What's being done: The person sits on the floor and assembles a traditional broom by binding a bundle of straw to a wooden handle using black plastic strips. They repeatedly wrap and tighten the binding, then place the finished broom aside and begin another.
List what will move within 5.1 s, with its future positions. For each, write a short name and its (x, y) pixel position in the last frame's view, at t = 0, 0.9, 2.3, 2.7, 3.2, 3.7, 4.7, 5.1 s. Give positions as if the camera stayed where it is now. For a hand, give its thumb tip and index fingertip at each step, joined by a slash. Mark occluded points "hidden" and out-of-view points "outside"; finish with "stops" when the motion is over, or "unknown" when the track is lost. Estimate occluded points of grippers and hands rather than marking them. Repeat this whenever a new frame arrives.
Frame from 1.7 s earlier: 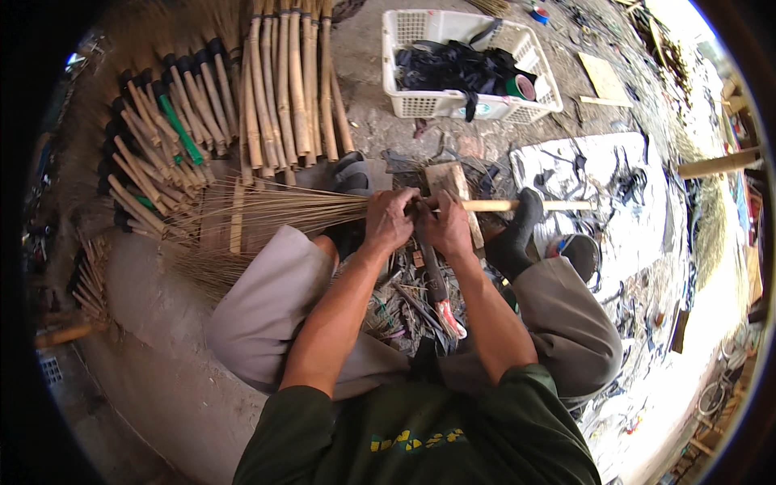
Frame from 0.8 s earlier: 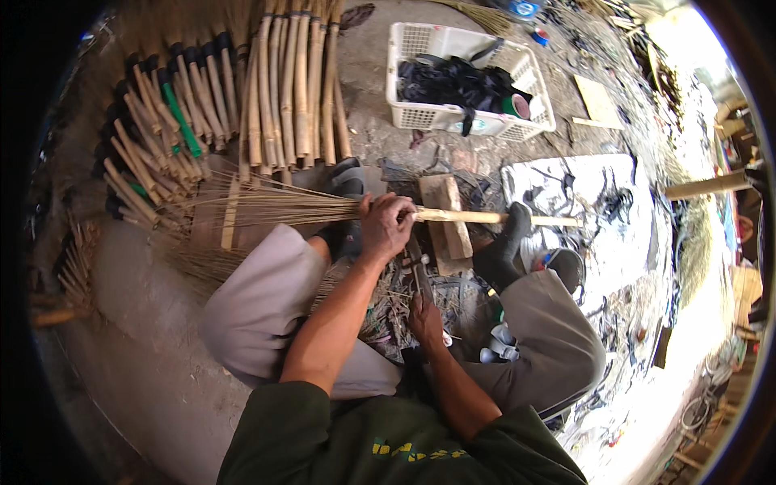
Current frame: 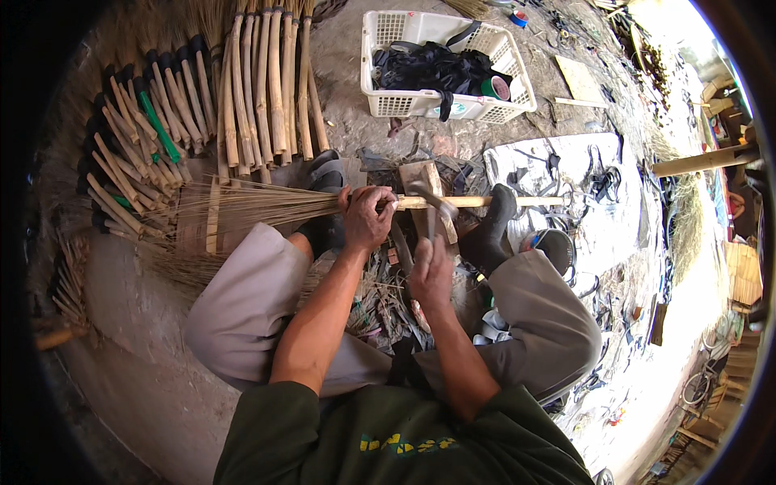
straw broom with wooden handle: (386, 202) (402, 206) (386, 211) (423, 217) (233, 150) (200, 72) (196, 46) hidden
small metal hammer: (432, 218) (419, 225) (409, 233) hidden hidden hidden hidden hidden
left hand: (393, 204)/(391, 197) (383, 212)/(371, 202) (378, 212)/(373, 206) (403, 209)/(396, 194) (227, 156)/(222, 135) (335, 250)/(330, 204) (327, 265)/(320, 209) (331, 260)/(333, 217)
right hand: (419, 238)/(422, 248) (418, 250)/(421, 259) (406, 258)/(410, 264) (379, 298)/(383, 296) (476, 223)/(511, 196) (388, 262)/(399, 256) (321, 181)/(321, 167) (408, 212)/(408, 196)

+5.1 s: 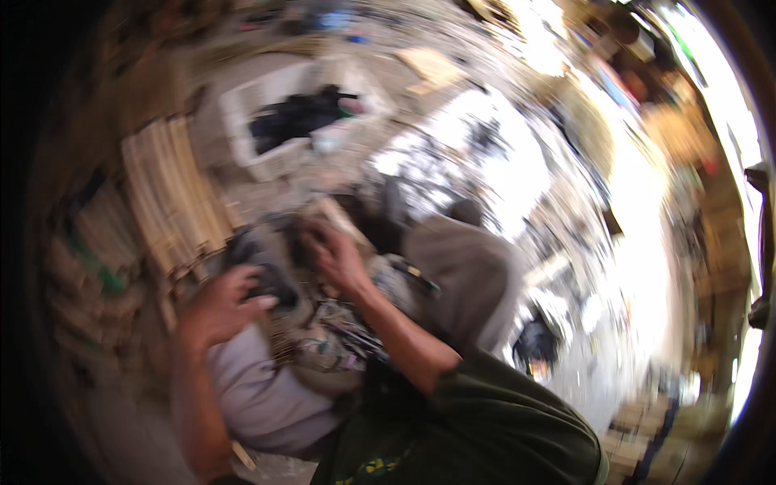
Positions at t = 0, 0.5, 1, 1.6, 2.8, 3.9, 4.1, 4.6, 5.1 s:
pale wooden broom handle: (555, 279) (555, 279) (527, 286) (572, 253) (375, 198) stops
thin bundle of straw: hidden hidden hidden hidden hidden (239, 396) (242, 401) (226, 418) (223, 428)
left hand: (267, 305)/(256, 273) (232, 281)/(223, 263) (224, 277)/(214, 261) (221, 277)/(211, 258) (250, 417)/(254, 419) (241, 388)/(244, 388) (242, 397)/(246, 396) (226, 413)/(234, 415) (226, 426)/(238, 425)
right hand: (312, 243)/(307, 231) (528, 290)/(521, 290) (490, 305)/(489, 307) (552, 254)/(540, 248) (330, 256)/(324, 262) (342, 262)/(339, 262) (341, 264)/(338, 263) (338, 269)/(335, 268) (340, 271)/(338, 270)

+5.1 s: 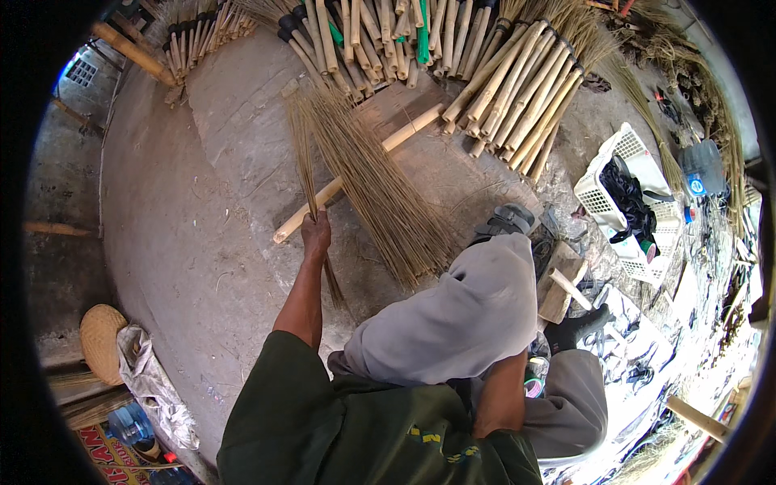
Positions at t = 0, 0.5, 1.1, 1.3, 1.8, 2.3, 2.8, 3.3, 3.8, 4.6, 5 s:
thin bundle of straw: (313, 204) (261, 164) (235, 159) (235, 174) (250, 126) (471, 41) (474, 106) (495, 163) (481, 203) (469, 196) (470, 200)
left hand: (317, 207)/(321, 220) (288, 190)/(293, 208) (291, 182)/(301, 201) (302, 188)/(313, 205) (327, 116)/(343, 147) (566, 120)/(559, 155) (561, 225)/(581, 203) (565, 236)/(561, 222) (531, 266)/(538, 253) (525, 248)/(533, 231) (522, 244)/(523, 238)
right hand: (517, 293)/(513, 289) (520, 293)/(511, 287) (517, 294)/(510, 288) (517, 292)/(510, 290) (549, 239)/(558, 225) (527, 195)/(540, 183) (555, 228)/(558, 225) (660, 264)/(645, 214) (548, 284)/(539, 281) (547, 255)/(535, 255) (554, 275)/(555, 273)

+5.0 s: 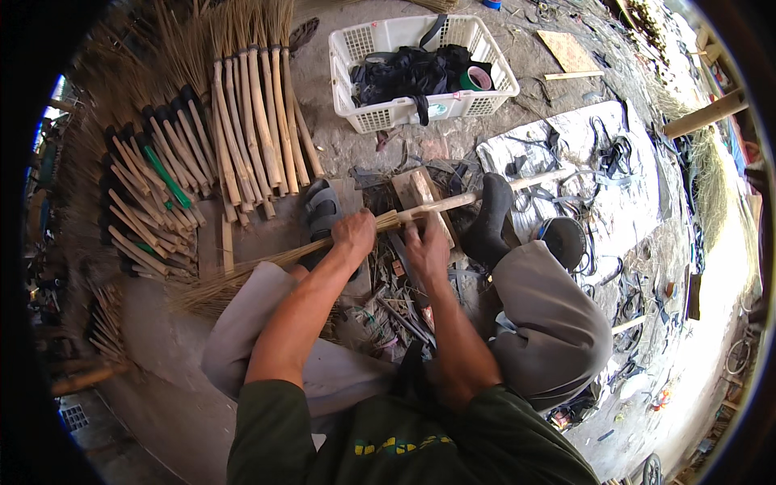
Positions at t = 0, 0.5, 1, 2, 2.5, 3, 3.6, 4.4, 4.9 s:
pale wooden broom handle: (479, 195) (477, 196) (480, 195) (486, 192) (490, 185) (485, 199) stops
thin bundle of straw: (291, 256) (283, 260) (286, 255) (292, 253) (292, 254) (292, 254) (286, 253) (283, 239) (284, 244)
left hand: (362, 227)/(360, 220) (366, 244)/(360, 243) (367, 239)/(361, 238) (369, 237)/(360, 235) (365, 242)/(359, 242) (371, 241)/(361, 245) (382, 244)/(363, 243) (365, 229)/(358, 225) (364, 235)/(359, 234)
right hand: (403, 220)/(409, 213) (381, 225)/(378, 213) (386, 226)/(385, 219) (383, 229)/(385, 227) (377, 232)/(378, 225) (384, 230)/(388, 227) (386, 236)/(386, 228) (387, 230)/(390, 224) (387, 229)/(384, 214)

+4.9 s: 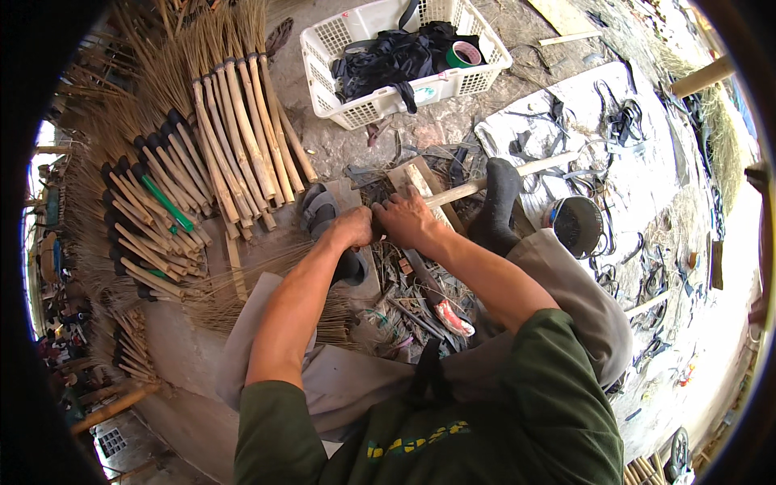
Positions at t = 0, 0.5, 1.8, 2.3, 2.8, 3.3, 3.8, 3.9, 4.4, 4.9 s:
pale wooden broom handle: (485, 183) (486, 183) (466, 182) (488, 176) (485, 174) (479, 177) (478, 182) stops
thin bundle of straw: (286, 256) (287, 261) (297, 255) (320, 245) (330, 237) (341, 232) (302, 260) (299, 261) (300, 270) (302, 264)
long black binding strip: hidden hidden hidden hidden (646, 161) (701, 188) (493, 249) (483, 251) (473, 244) (476, 244)
left hand: (366, 236)/(361, 235) (367, 234)/(364, 231) (371, 231)/(358, 226) (360, 239)/(353, 234) (368, 234)/(355, 227) (374, 230)/(361, 222) (378, 236)/(367, 227) (379, 236)/(368, 228) (373, 237)/(355, 202) (369, 234)/(368, 231)
right hand: (388, 227)/(384, 212) (391, 228)/(394, 223) (624, 147)/(620, 145) (580, 182)/(573, 169) (648, 172)/(642, 168) unknown

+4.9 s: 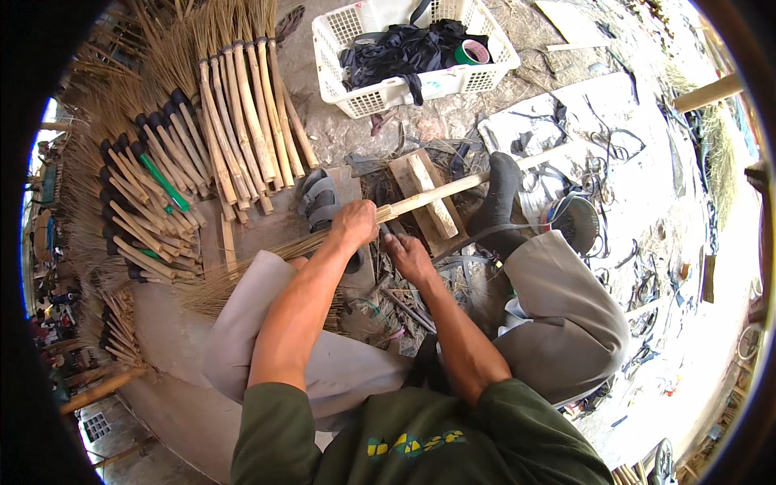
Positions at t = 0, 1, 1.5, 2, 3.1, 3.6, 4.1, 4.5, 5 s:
thin bundle of straw: (297, 249) (289, 255) (284, 257) (294, 242) (290, 244) (290, 246) (298, 249) (296, 247) (289, 235)
long black binding strip: (473, 239) (423, 184) (439, 188) (452, 187) (446, 189) (411, 157) (339, 185) (349, 195) (373, 223)
left hand: (367, 223)/(366, 220) (385, 222)/(385, 204) (374, 231)/(371, 234) (368, 216)/(366, 215) (383, 227)/(373, 208) (394, 225)/(380, 216) (383, 236)/(379, 232) (384, 225)/(379, 226) (368, 212)/(366, 212)
right hand: (387, 237)/(389, 245) (333, 188)/(344, 173) (386, 224)/(379, 216) (385, 232)/(389, 243) (376, 189)/(374, 198) (444, 170)/(450, 145) (399, 226)/(396, 216) (393, 227)/(397, 230) (390, 238)/(387, 249)

